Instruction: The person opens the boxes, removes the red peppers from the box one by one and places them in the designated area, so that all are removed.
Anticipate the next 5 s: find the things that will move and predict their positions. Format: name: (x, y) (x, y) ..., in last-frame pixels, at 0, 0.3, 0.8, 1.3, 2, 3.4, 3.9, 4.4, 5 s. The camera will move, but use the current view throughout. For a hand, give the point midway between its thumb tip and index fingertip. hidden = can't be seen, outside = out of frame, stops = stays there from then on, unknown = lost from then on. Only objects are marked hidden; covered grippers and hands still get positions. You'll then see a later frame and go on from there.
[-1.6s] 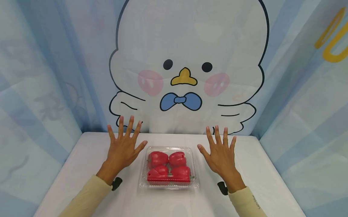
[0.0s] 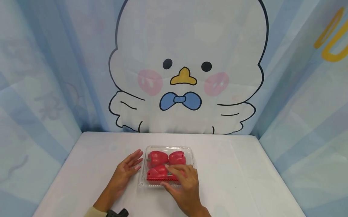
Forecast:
left hand: (142, 157) (144, 159) (144, 160) (144, 161) (144, 162) (145, 163) (145, 164) (146, 164) (149, 164)
right hand: (165, 172) (153, 182) (147, 186) (151, 185) (151, 182) (154, 167) (156, 163) (157, 158) (153, 146)

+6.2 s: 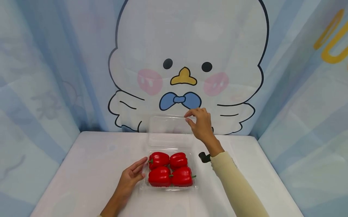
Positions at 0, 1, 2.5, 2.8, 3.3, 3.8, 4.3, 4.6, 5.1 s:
right hand: (186, 118) (192, 127) (190, 133) (186, 140) (178, 154) (175, 158) (176, 159) (177, 158) (179, 154)

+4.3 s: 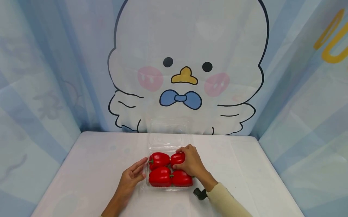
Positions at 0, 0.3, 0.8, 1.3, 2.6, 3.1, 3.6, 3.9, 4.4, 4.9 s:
small red bell pepper: (178, 160) (180, 159) (181, 157) (184, 152) (205, 155) (204, 158) stops
right hand: (176, 159) (178, 158) (179, 155) (182, 150) (205, 151) (203, 154) (204, 154) (202, 156) (202, 157) (203, 150)

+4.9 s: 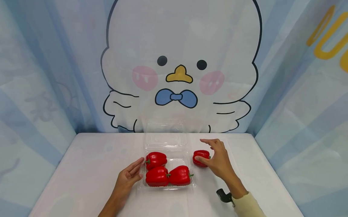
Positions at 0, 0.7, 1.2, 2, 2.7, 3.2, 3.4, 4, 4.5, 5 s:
red bell pepper: (179, 175) (179, 175) (179, 175) (179, 175) (180, 172) (184, 168) (187, 166) (196, 159) (202, 156) (211, 155)
right hand: (200, 148) (186, 157) (178, 168) (177, 174) (177, 171) (182, 167) (184, 164) (193, 158) (200, 154) (210, 152)

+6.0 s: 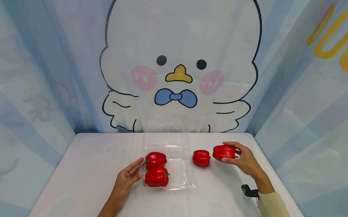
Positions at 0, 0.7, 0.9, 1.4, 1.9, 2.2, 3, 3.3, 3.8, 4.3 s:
right hand: (224, 150) (224, 152) (225, 152) (224, 153) (225, 153) (226, 151) (218, 144) (211, 145) (195, 150) (176, 160)

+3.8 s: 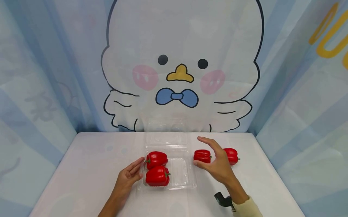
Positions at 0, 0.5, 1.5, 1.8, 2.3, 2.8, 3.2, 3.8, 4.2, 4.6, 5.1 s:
red bell pepper: (157, 176) (157, 176) (157, 176) (157, 176) (157, 176) (159, 174) (161, 170) (171, 163) (180, 161) (189, 160) (199, 162)
right hand: (196, 149) (177, 160) (160, 171) (158, 172) (158, 172) (161, 170) (164, 166) (174, 160) (183, 158) (192, 158) (203, 159)

